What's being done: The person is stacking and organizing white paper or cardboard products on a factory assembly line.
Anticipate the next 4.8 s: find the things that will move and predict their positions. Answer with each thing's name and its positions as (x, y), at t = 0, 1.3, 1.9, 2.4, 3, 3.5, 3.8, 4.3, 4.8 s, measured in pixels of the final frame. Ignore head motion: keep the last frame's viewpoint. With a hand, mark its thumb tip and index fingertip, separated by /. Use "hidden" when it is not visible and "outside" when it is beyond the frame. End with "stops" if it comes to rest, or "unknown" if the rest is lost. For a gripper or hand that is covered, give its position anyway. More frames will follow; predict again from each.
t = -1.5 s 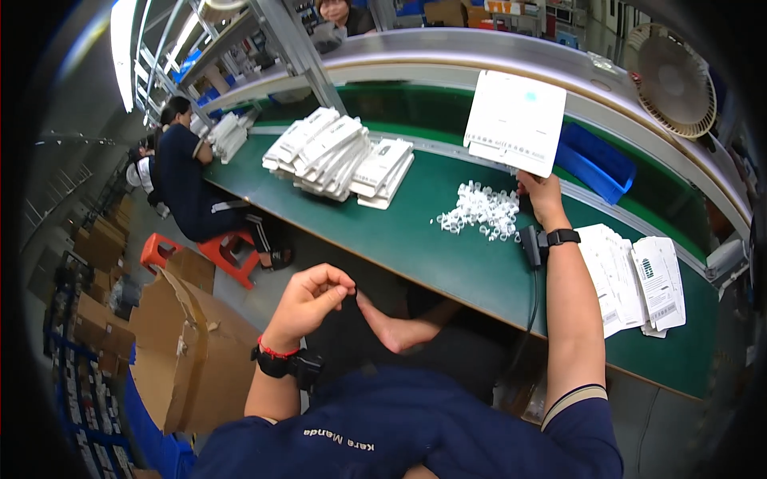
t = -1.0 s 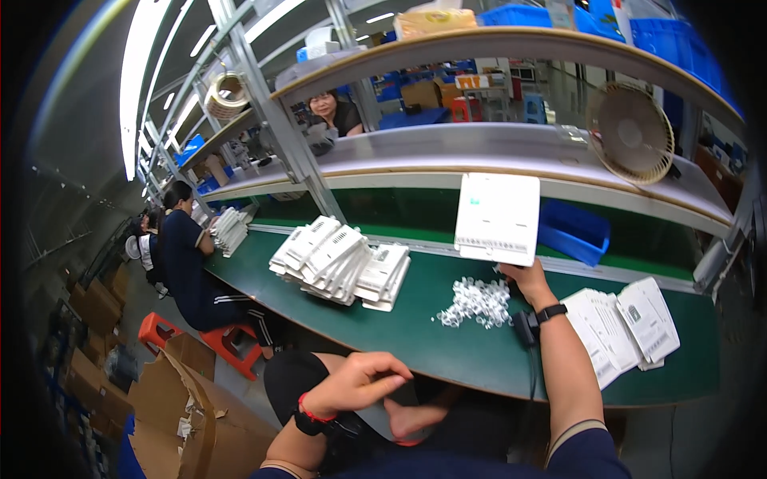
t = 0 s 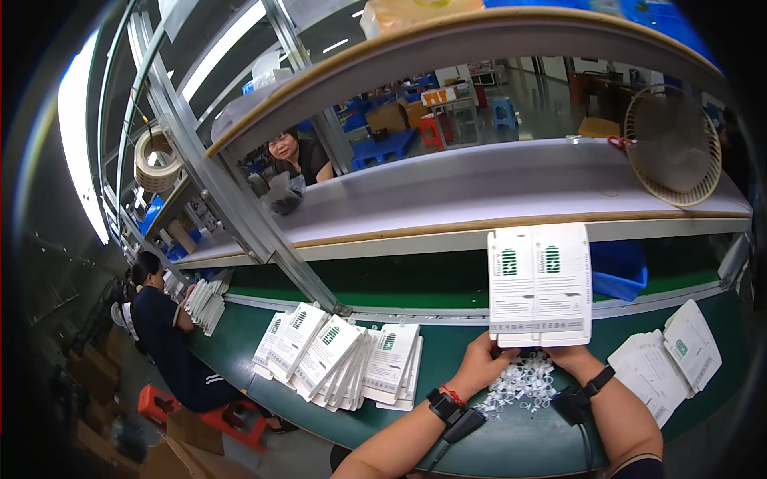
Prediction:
right hand: (536, 341)/(535, 322) (525, 359)/(524, 336) (526, 359)/(523, 337) (527, 353)/(524, 338) (526, 354)/(526, 335) (527, 352)/(527, 331) stops

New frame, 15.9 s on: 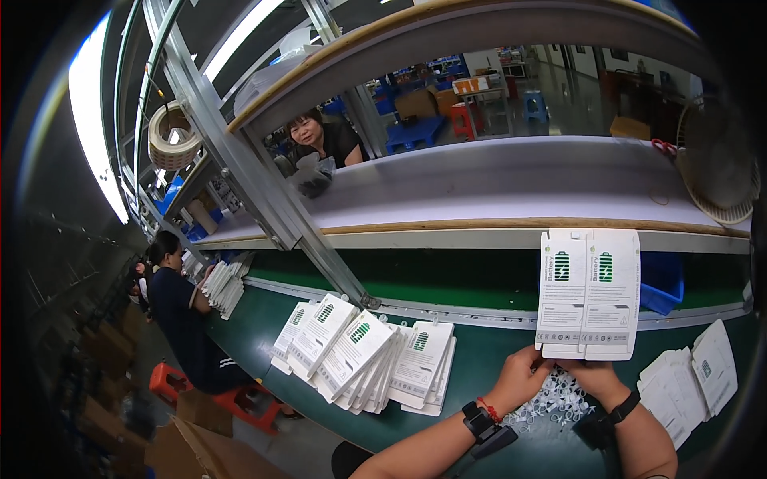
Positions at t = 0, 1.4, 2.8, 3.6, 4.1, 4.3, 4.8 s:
left hand: (552, 361)/(553, 348) (555, 358)/(555, 346) (541, 348)/(537, 345) (552, 364)/(551, 359) (554, 371)/(555, 356) stops

